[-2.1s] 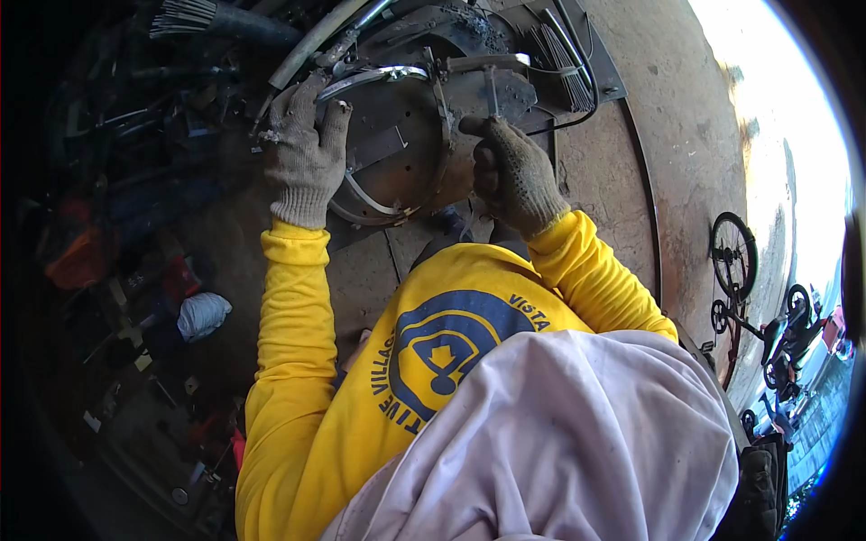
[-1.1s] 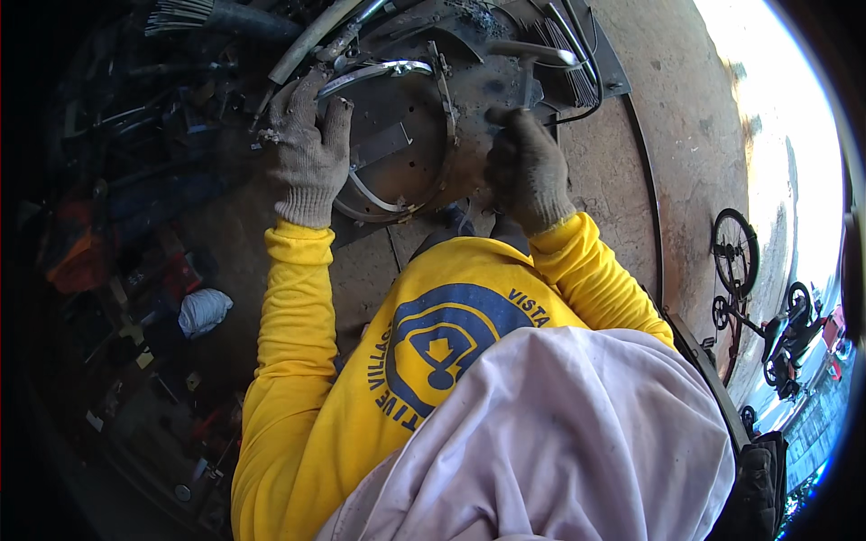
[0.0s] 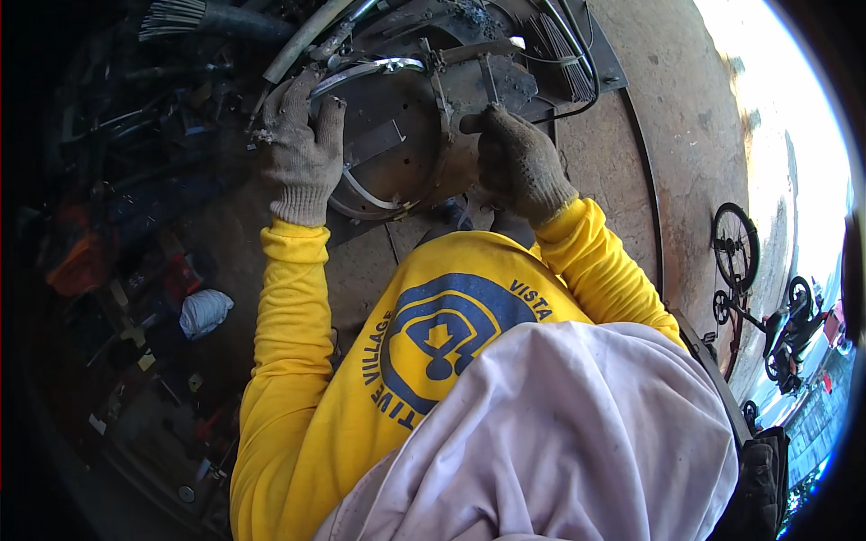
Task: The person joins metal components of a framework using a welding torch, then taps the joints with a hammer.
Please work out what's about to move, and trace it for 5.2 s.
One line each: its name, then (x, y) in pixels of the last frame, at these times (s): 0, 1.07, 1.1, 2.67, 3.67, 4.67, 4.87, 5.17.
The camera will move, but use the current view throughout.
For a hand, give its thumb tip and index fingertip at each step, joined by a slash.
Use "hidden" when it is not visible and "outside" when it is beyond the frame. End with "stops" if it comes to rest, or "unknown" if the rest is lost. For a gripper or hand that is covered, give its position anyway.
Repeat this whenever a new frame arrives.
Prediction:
metal hammer: (489, 77) (526, 64) (529, 64) (299, 234) (329, 192) (349, 173) (323, 198) (304, 209)
left hand: (338, 97)/(316, 73) (331, 98)/(314, 73) (332, 98)/(314, 73) (312, 222)/(308, 200) (339, 217)/(336, 215) (348, 195)/(332, 181) (335, 218)/(319, 206) (322, 223)/(306, 218)
right hand: (485, 119)/(466, 126) (521, 95)/(489, 103) (518, 95)/(485, 104) (370, 271)/(343, 234) (463, 228)/(465, 201) (517, 217)/(520, 191) (522, 215)/(520, 186) (474, 124)/(476, 87)

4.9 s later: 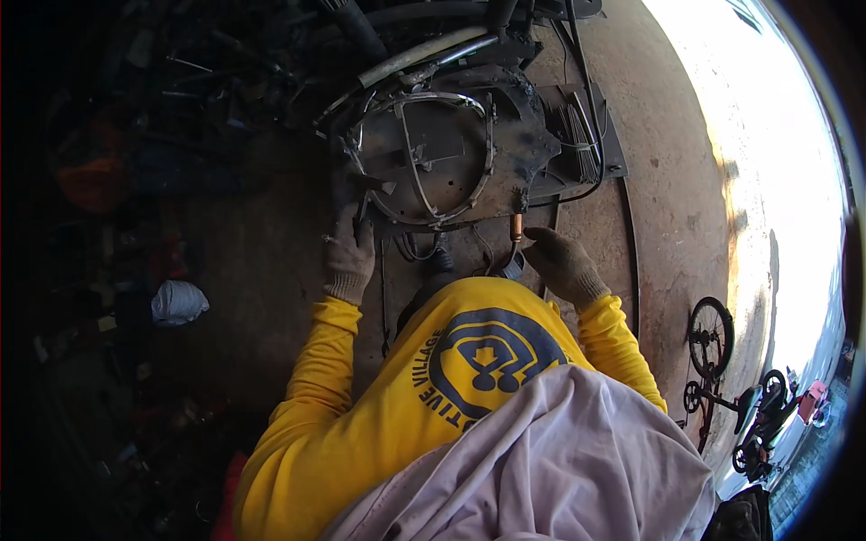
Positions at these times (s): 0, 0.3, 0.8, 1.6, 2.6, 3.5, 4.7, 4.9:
metal hammer: (365, 200) (337, 211) (343, 201) (343, 198) (342, 202) (359, 203) stops
left hand: (369, 221)/(359, 205) (349, 229)/(335, 220) (358, 214)/(341, 205) (352, 221)/(344, 219) (351, 222)/(340, 217) (369, 226)/(361, 221) (364, 120)/(367, 105) (410, 115)/(424, 88)
right hand: (531, 252)/(532, 232) (510, 167)/(515, 143) (510, 242)/(505, 217) (507, 234)/(503, 217) (512, 236)/(505, 224) (564, 300)/(561, 305) (500, 332)/(505, 334) (494, 340)/(498, 341)

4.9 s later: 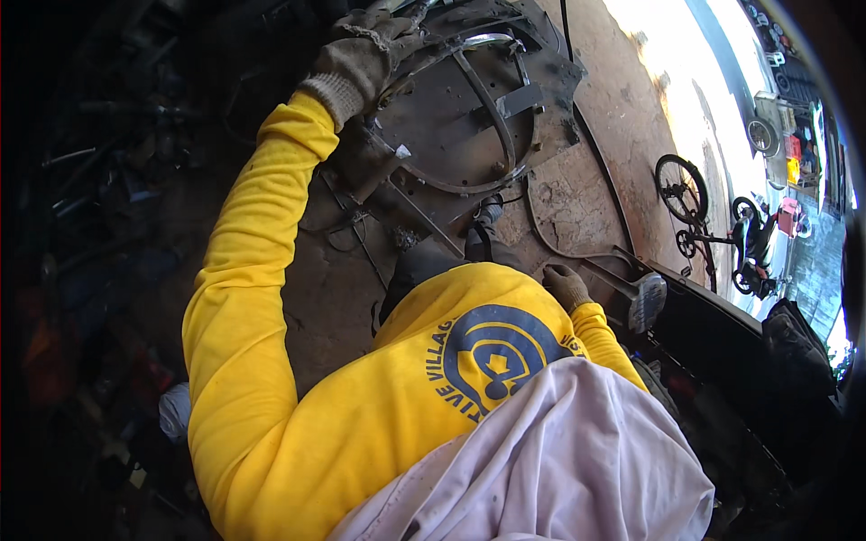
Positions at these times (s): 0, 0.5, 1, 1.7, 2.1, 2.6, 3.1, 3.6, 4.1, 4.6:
small flat metal piece: hidden hidden hidden hidden hidden outside (551, 56) (610, 151) (640, 162) (622, 171)
left hand: (405, 71)/(416, 35) (397, 50)/(423, 19) (368, 18)/outside (453, 48)/(459, 30) (469, 46)/(473, 22) outside (542, 50)/(560, 33) (603, 148)/(599, 125) (648, 169)/(630, 157) (621, 187)/(612, 162)
right hand: (543, 268)/(542, 267) (538, 287)/(535, 289) (541, 282)/(536, 285) (538, 277)/(534, 280) (537, 276)/(533, 280) (537, 268)/(532, 271) (543, 229)/(539, 227) (625, 175)/(617, 141) (645, 178)/(627, 158) (630, 184)/(604, 173)

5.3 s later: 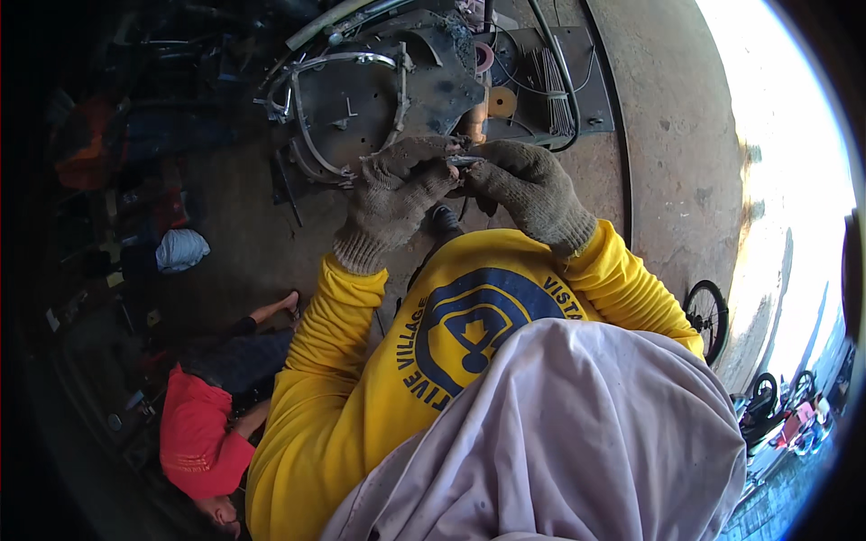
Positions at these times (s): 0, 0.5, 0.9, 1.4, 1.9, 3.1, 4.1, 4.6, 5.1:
small flat metal piece: (463, 161) (541, 167) (513, 140) (467, 124) (499, 93) (442, 92) (495, 83) (481, 100) (434, 118)
left hand: (452, 174)/(456, 149) (536, 179)/(535, 159) (502, 155)/(498, 125) (454, 136)/(454, 108) (485, 111)/(476, 75) (449, 96)/(444, 83) (482, 107)/(472, 87) (484, 120)/(469, 102) (432, 120)/(423, 109)
right hand: (470, 174)/(455, 165) (553, 166)/(539, 174) (544, 134)/(512, 136) (493, 132)/(477, 126) (523, 96)/(502, 83) (514, 105)/(502, 104) (506, 86)/(483, 74) (500, 101)/(479, 87) (507, 114)/(498, 118)

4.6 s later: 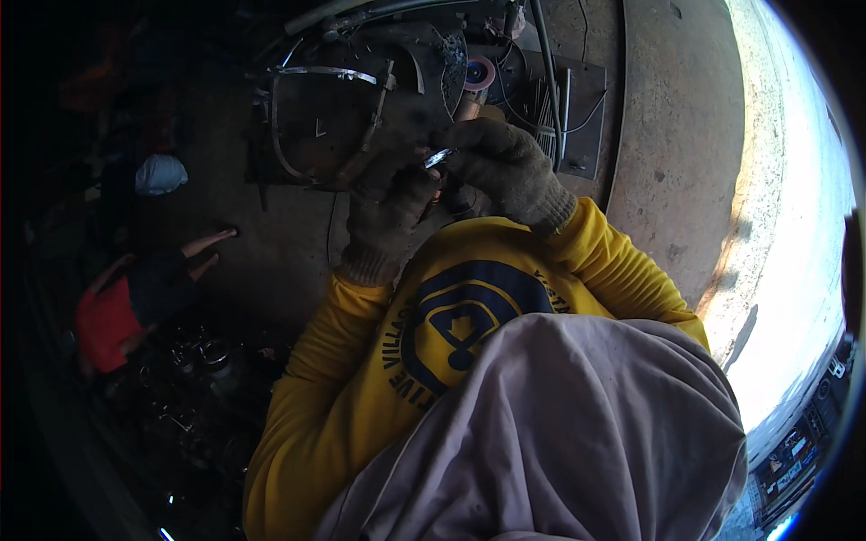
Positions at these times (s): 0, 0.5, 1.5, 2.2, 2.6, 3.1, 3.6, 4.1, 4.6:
small flat metal piece: (437, 158) (390, 163) (392, 149) (422, 153) (431, 155) (386, 84) (389, 83) (389, 86) hidden
left hand: (435, 178)/(425, 156) (386, 167)/(383, 148) (374, 168)/(368, 145) (412, 161)/(410, 145) (430, 167)/(426, 155) (376, 109)/(376, 100) (386, 95)/(382, 91) (382, 113)/(383, 105) (395, 94)/(385, 91)
right hand: (455, 165)/(440, 143) (481, 148)/(475, 144) (482, 163)/(481, 162) (446, 149)/(434, 136) (446, 151)/(434, 142) (481, 124)/(482, 110) (505, 159)/(499, 136) (481, 111)/(476, 94) (410, 72)/(391, 68)

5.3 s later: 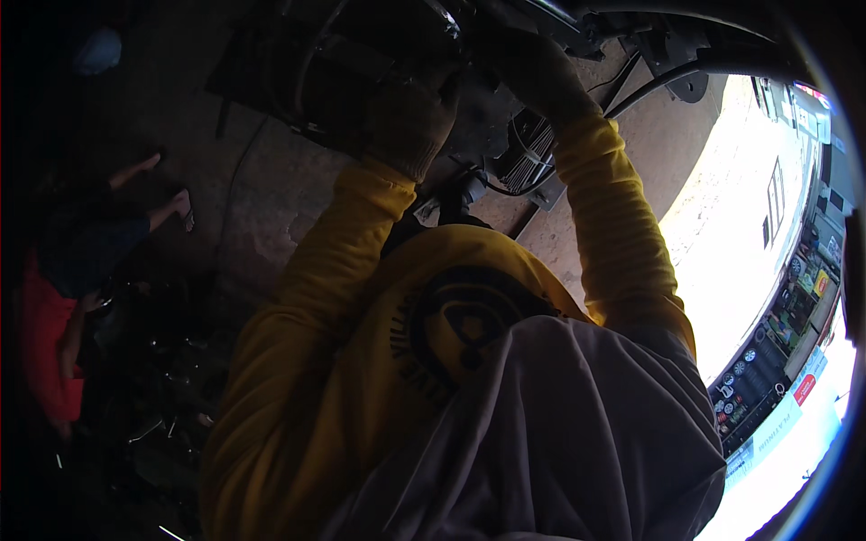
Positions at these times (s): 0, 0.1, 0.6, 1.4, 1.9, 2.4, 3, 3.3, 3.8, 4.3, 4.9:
thin welding rod: hidden hidden hidden hidden hidden hidden hidden hidden (463, 193) (401, 141) (397, 107)
left hand: (469, 77)/(461, 62) (460, 77)/(450, 65) (459, 82)/(454, 66) (448, 187)/(464, 166) (254, 126)/(248, 114) (481, 206)/(479, 197) (495, 155)/(490, 150) (486, 150)/(484, 138) (427, 220)/(429, 218) (336, 232)/(344, 209) (345, 167)/(352, 140)
right hand: (484, 53)/(470, 33) (487, 55)/(476, 35) (503, 58)/(488, 43) (534, 98)/(534, 82) (533, 159)/(532, 147) (521, 234)/(516, 232) (549, 272)/(545, 270) (552, 270)/(549, 266) (548, 248)/(544, 245) (528, 212)/(524, 202) (520, 226)/(518, 211)

